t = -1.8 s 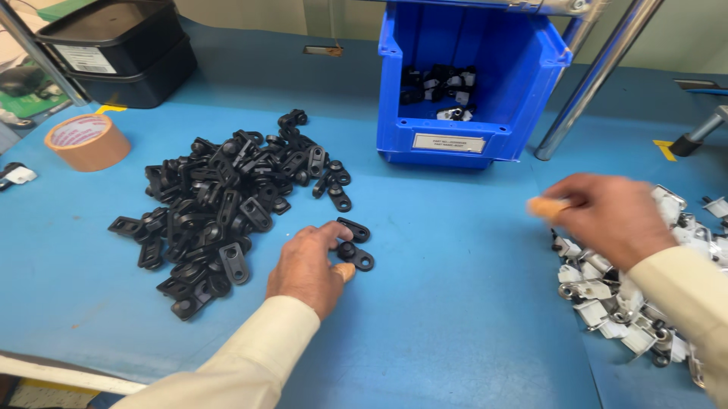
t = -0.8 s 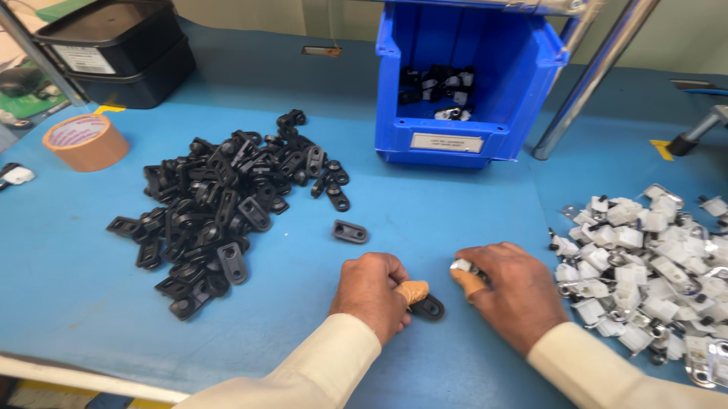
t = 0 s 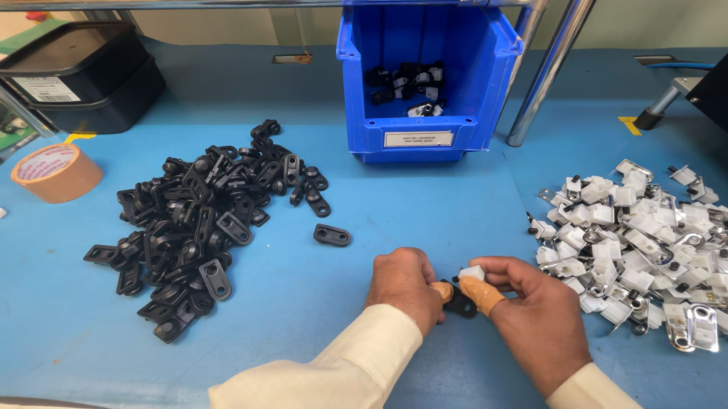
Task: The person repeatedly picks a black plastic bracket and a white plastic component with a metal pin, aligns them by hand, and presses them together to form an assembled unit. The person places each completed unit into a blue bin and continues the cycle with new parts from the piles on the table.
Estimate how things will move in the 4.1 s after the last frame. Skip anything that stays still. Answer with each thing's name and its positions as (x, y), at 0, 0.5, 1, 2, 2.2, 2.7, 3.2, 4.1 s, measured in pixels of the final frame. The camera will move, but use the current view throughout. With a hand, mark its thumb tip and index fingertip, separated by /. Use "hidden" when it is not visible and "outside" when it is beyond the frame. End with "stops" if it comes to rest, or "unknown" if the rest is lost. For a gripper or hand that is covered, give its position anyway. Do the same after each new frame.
black plastic bracket: (458, 302) (446, 284) (457, 283) (479, 282) (478, 282) (477, 289) (462, 276) (450, 289)
white plastic component with metal pin: (471, 275) (461, 276) (453, 280) (469, 262) (472, 261) (472, 261) (469, 267) (453, 288)
left hand: (438, 292)/(431, 291) (439, 285)/(436, 299) (428, 269)/(436, 283) (457, 291)/(464, 292) (458, 282)/(469, 294) (461, 284)/(469, 273) (464, 299)/(450, 268) (462, 306)/(454, 276)
right hand: (473, 291)/(472, 267) (468, 296)/(466, 258) (463, 291)/(453, 266) (475, 263)/(462, 255) (477, 266)/(463, 243) (477, 263)/(467, 250) (469, 264)/(469, 260) (485, 294)/(465, 284)

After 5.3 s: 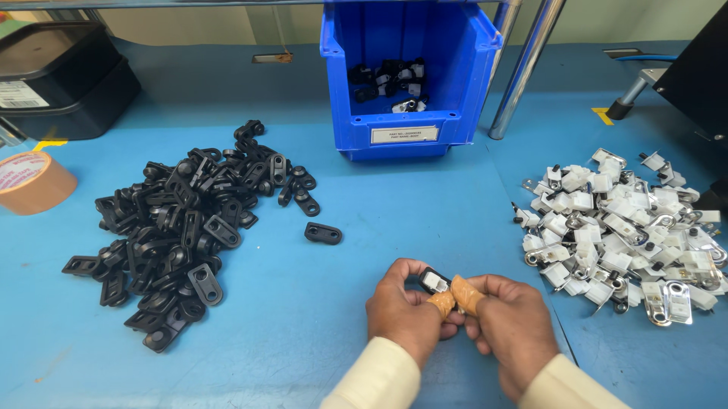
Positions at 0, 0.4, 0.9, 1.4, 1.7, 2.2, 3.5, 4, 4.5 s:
black plastic bracket: (432, 282) (433, 292) (441, 273) (428, 278) (433, 289) (433, 285) (449, 288) (449, 289) (440, 287)
white plastic component with metal pin: (435, 283) (438, 292) (442, 274) (428, 275) (436, 292) (435, 283) (451, 288) (452, 287) (442, 283)
left hand: (447, 299)/(435, 275) (447, 304)/(429, 287) (428, 291)/(435, 282) (423, 295)/(423, 289) (433, 311)/(433, 298) (427, 305)/(432, 296) (451, 297)/(439, 298) (446, 315)/(433, 278) (429, 308)/(431, 279)
right hand: (472, 300)/(458, 291) (466, 295)/(453, 294) (465, 275)/(454, 289) (459, 278)/(443, 292) (457, 287)/(445, 283) (467, 307)/(446, 269) (469, 266)/(457, 268) (474, 278)/(462, 272) (463, 270)/(452, 269)

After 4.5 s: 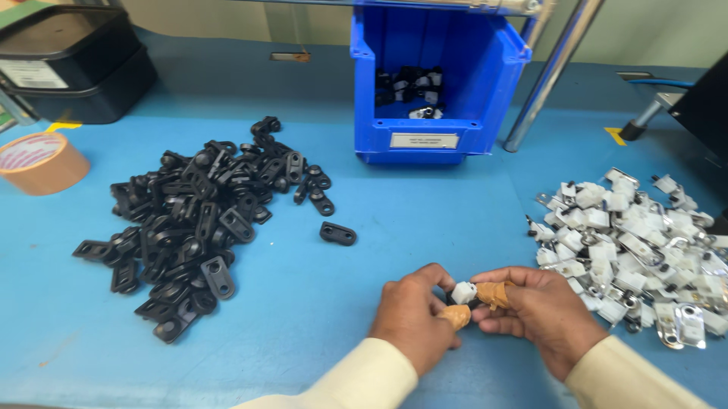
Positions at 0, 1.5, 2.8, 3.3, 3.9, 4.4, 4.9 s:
black plastic bracket: (337, 234) (385, 250) (467, 293) (460, 292) (464, 284) (466, 279) (487, 284)
white plastic component with metal pin: hidden (484, 245) (471, 269) (471, 283) (468, 283) (472, 268) (477, 263)
left hand: (451, 318)/(453, 289) (367, 244)/(367, 238) (447, 285)/(437, 285) (450, 297)/(448, 305) (448, 284)/(452, 283) (462, 296)/(458, 290) (466, 280)/(473, 285)
right hand: (484, 282)/(471, 280) (472, 263)/(470, 238) (478, 281)/(474, 260) (485, 301)/(477, 270) (496, 293)/(469, 267) (483, 278)/(464, 258) (483, 266)/(466, 256)

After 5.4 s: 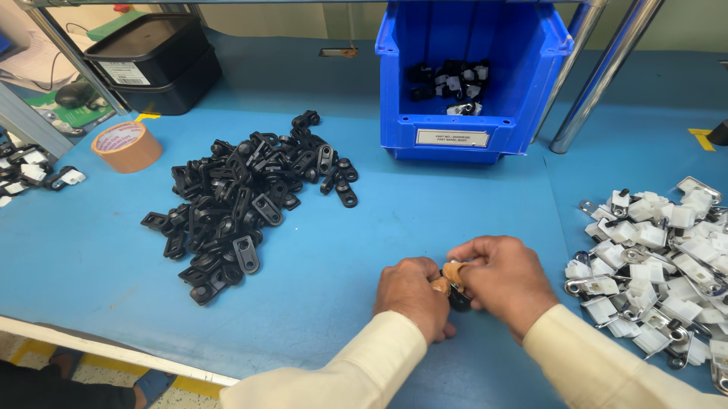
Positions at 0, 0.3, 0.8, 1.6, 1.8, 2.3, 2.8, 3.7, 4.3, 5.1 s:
black plastic bracket: (456, 295) (447, 280) (456, 293) (438, 282) (436, 284) (421, 281) (403, 287) (415, 287) (413, 283) (426, 282)
white plastic component with metal pin: (453, 269) (454, 276) (457, 282) (440, 279) (437, 282) (419, 282) (403, 287) (413, 286) (414, 281) (428, 280)
left hand: (438, 287)/(445, 294) (445, 295)/(447, 301) (458, 283)/(458, 296) (446, 299)/(435, 268) (442, 298)/(436, 276) (404, 308)/(418, 276) (408, 306)/(404, 279) (391, 295)/(404, 293) (390, 300)/(402, 288) (410, 289)/(410, 285)
right hand: (461, 272)/(453, 261) (466, 267)/(455, 269) (465, 268)/(461, 265) (460, 279)/(460, 289) (469, 287)/(455, 282) (455, 319)/(446, 295) (435, 296)/(427, 303) (435, 287)/(430, 296) (439, 277)/(430, 286) (442, 257)/(435, 271)

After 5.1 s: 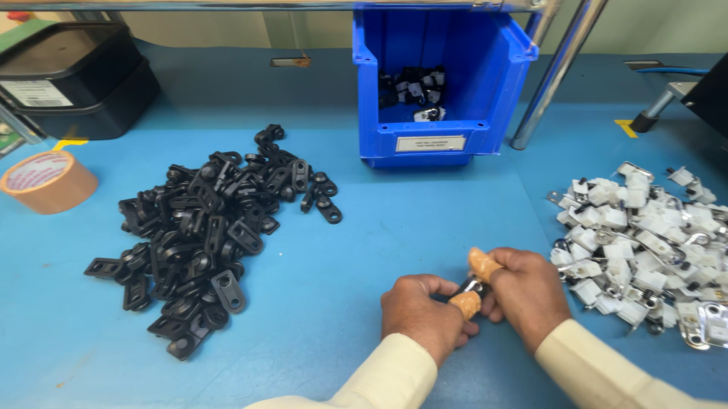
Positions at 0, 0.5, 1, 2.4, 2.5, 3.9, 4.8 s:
black plastic bracket: (329, 210) (329, 210) (329, 210) (396, 258) (408, 268) (469, 308) (449, 306)
white plastic component with metal pin: hidden hidden hidden (568, 261) (570, 261) (486, 292) (478, 307)
black plastic bracket: (308, 199) (308, 199) (308, 199) (362, 235) stops
left hand: (466, 299)/(460, 294) (461, 294)/(460, 293) (457, 309)/(457, 294) (398, 291)/(389, 263) (411, 308)/(402, 271) (463, 313)/(454, 311) (457, 300)/(459, 302)
right hand: (479, 261)/(472, 275) (479, 295)/(468, 275) (488, 292)/(471, 279) (587, 277)/(577, 252) (587, 277)/(588, 254) (491, 310)/(487, 279) (491, 320)/(475, 289)

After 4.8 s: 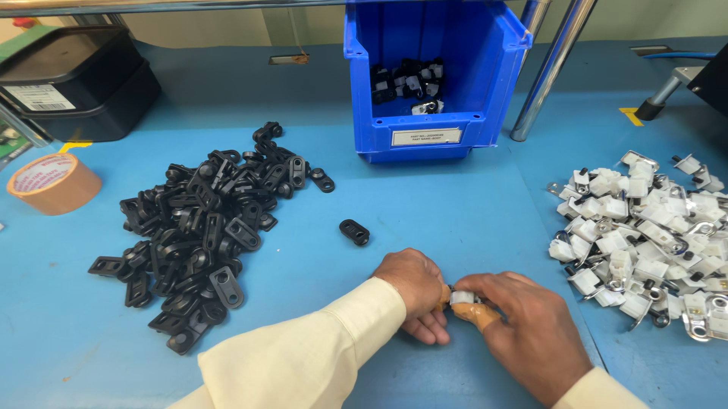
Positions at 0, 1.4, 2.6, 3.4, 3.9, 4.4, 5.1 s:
black plastic bracket: (446, 299) (482, 297) (484, 300) (490, 299) (486, 306) (480, 315) (498, 339)
white plastic component with metal pin: (462, 298) (483, 275) (482, 292) (488, 298) (483, 305) (477, 313) (497, 335)
left hand: (442, 290)/(444, 293) (463, 301)/(476, 294) (482, 318)/(460, 285) (500, 318)/(489, 289) (496, 326)/(484, 298) (480, 340)/(473, 308) (478, 338)/(482, 317)
right hand: (475, 310)/(459, 279) (490, 281)/(485, 262) (508, 280)/(503, 292) (523, 305)/(501, 285) (513, 318)/(498, 313) (515, 339)/(495, 324) (510, 315)/(498, 312)

